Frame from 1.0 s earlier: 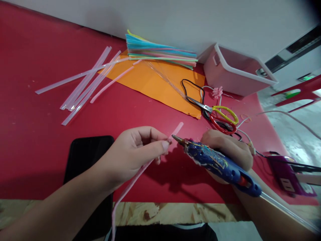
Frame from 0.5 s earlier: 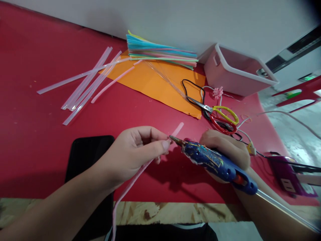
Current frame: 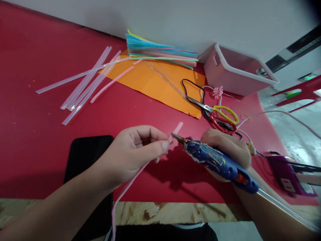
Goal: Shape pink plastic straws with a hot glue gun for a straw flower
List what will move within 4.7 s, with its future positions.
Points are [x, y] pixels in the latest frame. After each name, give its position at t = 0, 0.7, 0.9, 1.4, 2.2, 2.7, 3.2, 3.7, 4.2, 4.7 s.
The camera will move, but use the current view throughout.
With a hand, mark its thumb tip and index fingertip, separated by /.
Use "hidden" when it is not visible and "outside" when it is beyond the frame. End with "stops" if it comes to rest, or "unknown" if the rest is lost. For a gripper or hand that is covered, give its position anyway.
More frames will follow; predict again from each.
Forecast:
blue hot glue gun: [216, 161] [217, 159] [218, 159] [219, 158] [219, 153] [186, 131] [190, 140] stops
pink plastic straw with pink pipe cleaner: [138, 173] [139, 172] [139, 172] [139, 171] [138, 173] [139, 175] [142, 194] [133, 196] [165, 147] [183, 105]
left hand: [172, 149]/[168, 147] [171, 149]/[172, 142] [171, 150]/[172, 141] [169, 148]/[172, 139] [170, 146]/[174, 140] [176, 139]/[173, 138] [206, 162]/[183, 160] [197, 122]/[188, 126] [193, 118]/[183, 128] [168, 117]/[176, 119]
right hand: [202, 154]/[201, 153] [202, 150]/[203, 150] [202, 148]/[203, 150] [203, 148]/[204, 151] [204, 150]/[205, 146] [201, 142]/[191, 131] [204, 153]/[194, 141] [190, 113]/[186, 118] unknown

